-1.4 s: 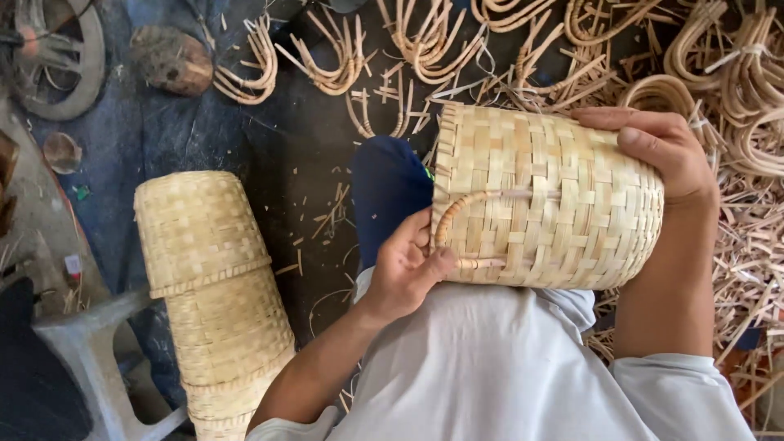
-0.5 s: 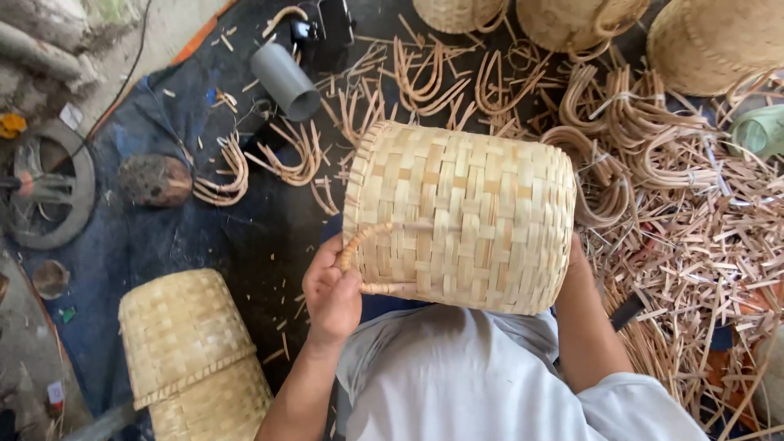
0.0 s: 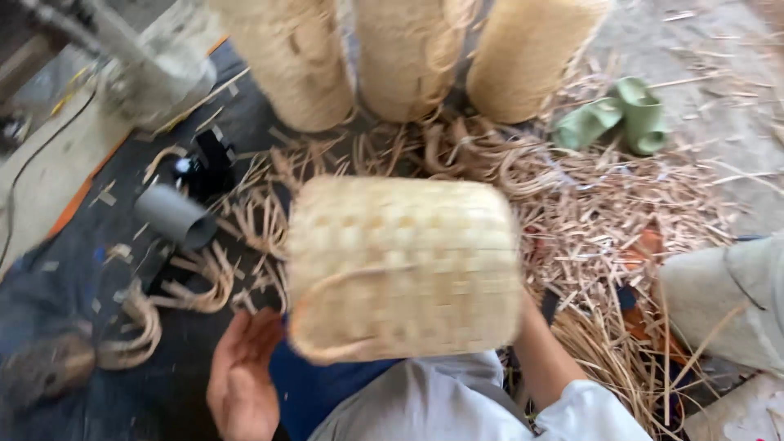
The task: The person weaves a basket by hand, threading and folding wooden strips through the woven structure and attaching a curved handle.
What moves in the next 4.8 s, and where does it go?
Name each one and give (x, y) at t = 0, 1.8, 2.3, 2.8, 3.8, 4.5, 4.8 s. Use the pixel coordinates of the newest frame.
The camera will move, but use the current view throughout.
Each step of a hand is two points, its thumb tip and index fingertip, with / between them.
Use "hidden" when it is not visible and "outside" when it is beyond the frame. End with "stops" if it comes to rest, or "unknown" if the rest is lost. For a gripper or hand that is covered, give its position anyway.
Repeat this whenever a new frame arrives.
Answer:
woven bamboo basket: outside outside outside (161, 440) (280, 383) (278, 374) (279, 376)
bunch of U-shaped rattan handles: (132, 333) (132, 333) (132, 333) (132, 333) (175, 285) (178, 289) (183, 292)
left hand: (236, 369)/(243, 319) (310, 329)/(278, 330) outside (269, 430)/outside outside outside/(271, 440) outside

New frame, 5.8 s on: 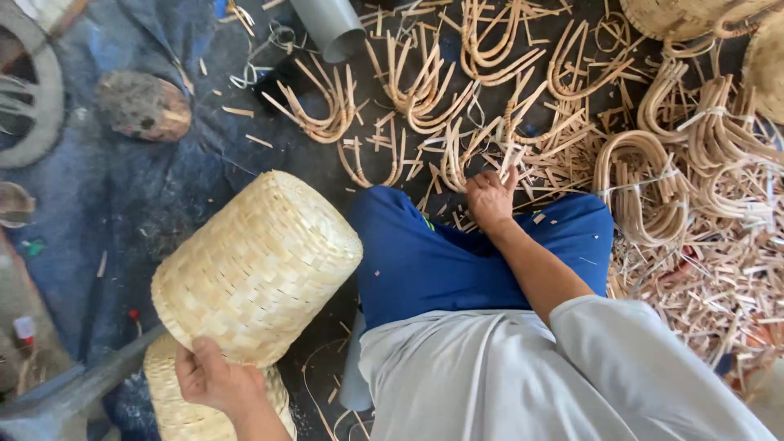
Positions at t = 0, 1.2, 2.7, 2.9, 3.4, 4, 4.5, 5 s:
woven bamboo basket: (257, 269) (351, 287) (334, 364) (327, 390) outside outside outside outside
bunch of U-shaped rattan handles: (478, 159) (465, 170) (465, 170) (465, 170) hidden hidden hidden hidden
single curved rattan handle: hidden (651, 162) (443, 312) (481, 301) (554, 167) (350, 254) (356, 257) (362, 243)
left hand: (205, 338)/(192, 325) (226, 307)/(235, 291) (250, 264)/(233, 275) (251, 270)/(239, 273) (321, 303)/(306, 273) (355, 326)/(321, 280) (364, 333)/(317, 274) (371, 320)/(300, 231)
right hand: (474, 190)/(473, 189) (606, 218)/(612, 212) (432, 338)/(443, 295) (476, 308)/(463, 277) (608, 153)/(599, 162) (361, 250)/(339, 230) (373, 254)/(351, 233) (376, 240)/(354, 223)

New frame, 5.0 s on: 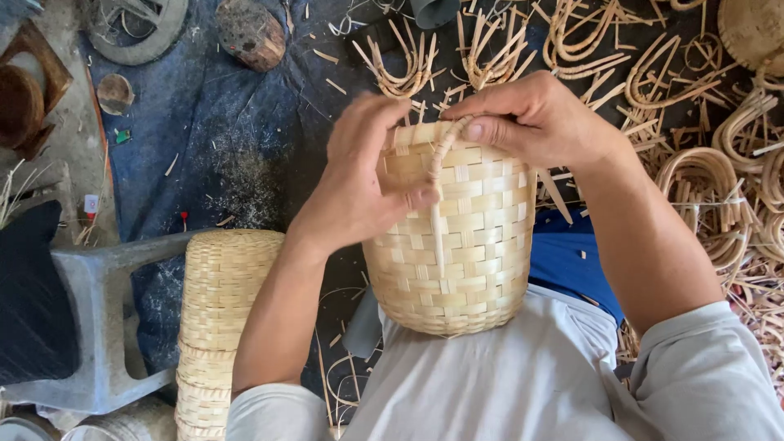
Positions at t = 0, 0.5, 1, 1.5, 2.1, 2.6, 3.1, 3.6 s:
woven bamboo basket: (450, 229) (447, 228) (452, 224) (455, 225) (455, 226) (462, 226) (462, 225) (472, 235)
single curved rattan handle: (453, 132) (474, 118) (489, 97) (496, 97) (503, 105) (494, 124) (485, 138) (468, 154)
left hand: (439, 207)/(405, 106) (450, 266)/(419, 215) (464, 266)/(430, 236) (467, 254)/(436, 224) (472, 257)/(437, 233) (486, 295)/(448, 269) (491, 292)/(446, 272) (440, 204)/(407, 145)
right hand: (467, 132)/(450, 117) (493, 107)/(479, 106) (511, 88)/(493, 94) (518, 87)/(499, 92) (522, 99)/(516, 87) (505, 135)/(496, 118) (495, 154)/(492, 140) (474, 168)/(473, 158)

